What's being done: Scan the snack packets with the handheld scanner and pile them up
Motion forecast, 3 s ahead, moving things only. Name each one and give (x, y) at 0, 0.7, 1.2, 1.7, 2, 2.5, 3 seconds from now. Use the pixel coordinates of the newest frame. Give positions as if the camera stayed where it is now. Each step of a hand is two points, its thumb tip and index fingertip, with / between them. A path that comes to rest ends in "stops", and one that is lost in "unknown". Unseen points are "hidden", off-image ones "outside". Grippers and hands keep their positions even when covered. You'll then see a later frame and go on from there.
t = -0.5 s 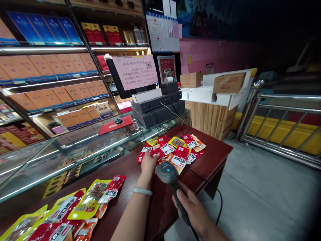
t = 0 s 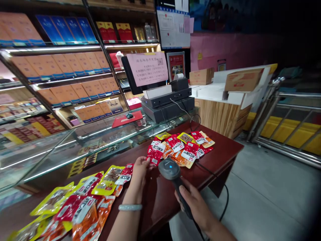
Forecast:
handheld barcode scanner: (173, 174) (145, 197) (174, 172) (178, 170) (172, 172) (157, 182) (163, 179)
red snack packet: (155, 155) (113, 170) (123, 169) stops
orange snack packet: (167, 150) (167, 150) (164, 150) (163, 149) (155, 156) (144, 162) (113, 183)
left hand: (151, 156)/(146, 159) (106, 177)/(99, 182) (163, 153)/(156, 152) (166, 155)/(162, 153) (162, 165)/(159, 163) (148, 174)/(147, 172) (146, 155)/(142, 150)
right hand: (180, 185)/(172, 181) (155, 211)/(149, 202) (181, 184)/(174, 179) (186, 180)/(178, 177) (181, 184)/(173, 179) (166, 195)/(161, 187) (172, 189)/(165, 184)

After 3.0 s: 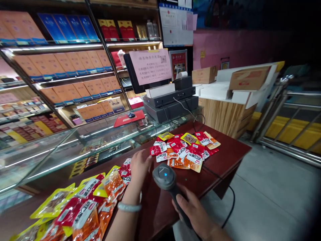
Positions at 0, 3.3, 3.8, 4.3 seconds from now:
handheld barcode scanner: (167, 182) (158, 193) (153, 196) (158, 189)
right hand: (177, 194)/(169, 188) (168, 209)/(162, 202) (160, 214)/(158, 205) (168, 199)/(159, 192)

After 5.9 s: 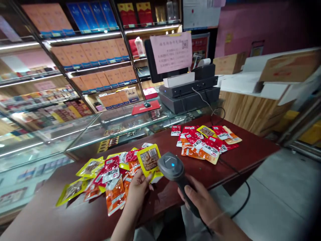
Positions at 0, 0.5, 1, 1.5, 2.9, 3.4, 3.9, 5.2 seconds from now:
handheld barcode scanner: (175, 171) (157, 182) (169, 170) (210, 159) (166, 184) (150, 187) (180, 175) (211, 178)
yellow snack packet: (149, 160) (132, 168) (109, 165) stops
orange snack packet: hidden hidden (204, 155) (204, 155) (204, 155) (204, 155) (204, 155) (188, 153)
left hand: (154, 174)/(151, 173) (133, 183)/(131, 182) unknown
right hand: (185, 184)/(176, 178) (165, 195)/(158, 189) (179, 182)/(169, 181) (221, 169)/(205, 164) (175, 199)/(169, 188) (155, 200)/(151, 197) (191, 189)/(179, 181) (224, 192)/(210, 181)

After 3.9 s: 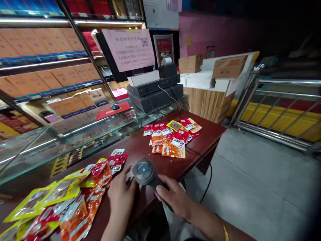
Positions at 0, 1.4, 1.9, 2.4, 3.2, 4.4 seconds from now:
handheld barcode scanner: (147, 175) (178, 169) (160, 175) (149, 182) (160, 174) (179, 159)
orange snack packet: (174, 149) (158, 151) (133, 163) (80, 185) (119, 173) (106, 178)
red snack packet: hidden (181, 140) (181, 140) (181, 140) (181, 140) (157, 151)
right hand: (157, 186)/(149, 181) (187, 178)/(178, 171) (170, 187)/(162, 179) (158, 194)/(156, 187) (169, 184)/(161, 179) (189, 170)/(178, 165)

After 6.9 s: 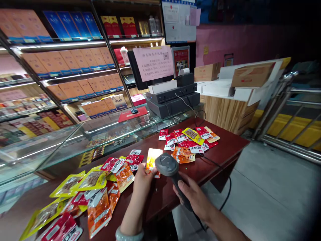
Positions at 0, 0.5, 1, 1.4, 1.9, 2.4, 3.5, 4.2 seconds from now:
handheld barcode scanner: (170, 169) (165, 172) (168, 170) (188, 166) (203, 166) (184, 170) (179, 174) (198, 169)
orange snack packet: (153, 161) (121, 171) (126, 180) (133, 191) stops
orange snack packet: (184, 155) (184, 155) (184, 155) (184, 155) (184, 156) (155, 158) (118, 171) (119, 176)
left hand: (157, 167)/(149, 167) (125, 174)/(115, 178) (122, 168)/(105, 163) (169, 162)/(167, 154) (178, 154)/(179, 149) (158, 158)/(155, 157) (120, 167)/(106, 161) (173, 161)/(171, 158)
right hand: (179, 179)/(171, 176) (173, 182)/(168, 180) (178, 179)/(168, 177) (198, 175)/(187, 171) (211, 176)/(201, 171) (194, 182)/(185, 175) (190, 185)/(180, 180) (208, 180)/(197, 176)

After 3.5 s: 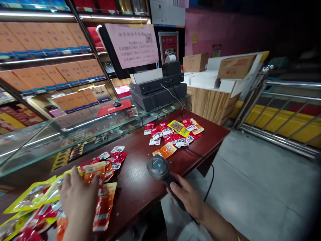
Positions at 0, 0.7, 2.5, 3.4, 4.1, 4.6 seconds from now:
handheld barcode scanner: (161, 171) (180, 165) hidden (163, 157) (134, 172) (151, 169)
orange snack packet: (165, 151) (164, 150) (93, 153) stops
red snack packet: (149, 129) (149, 129) (149, 129) (144, 135) (120, 158) hidden
left hand: (96, 170)/(77, 164) (158, 156)/(155, 153) (130, 141)/(126, 139) (146, 140)/(143, 139) (127, 168)/(123, 168) (80, 160)/(70, 165)
right hand: (171, 182)/(163, 177) (189, 176)/(180, 171) unknown

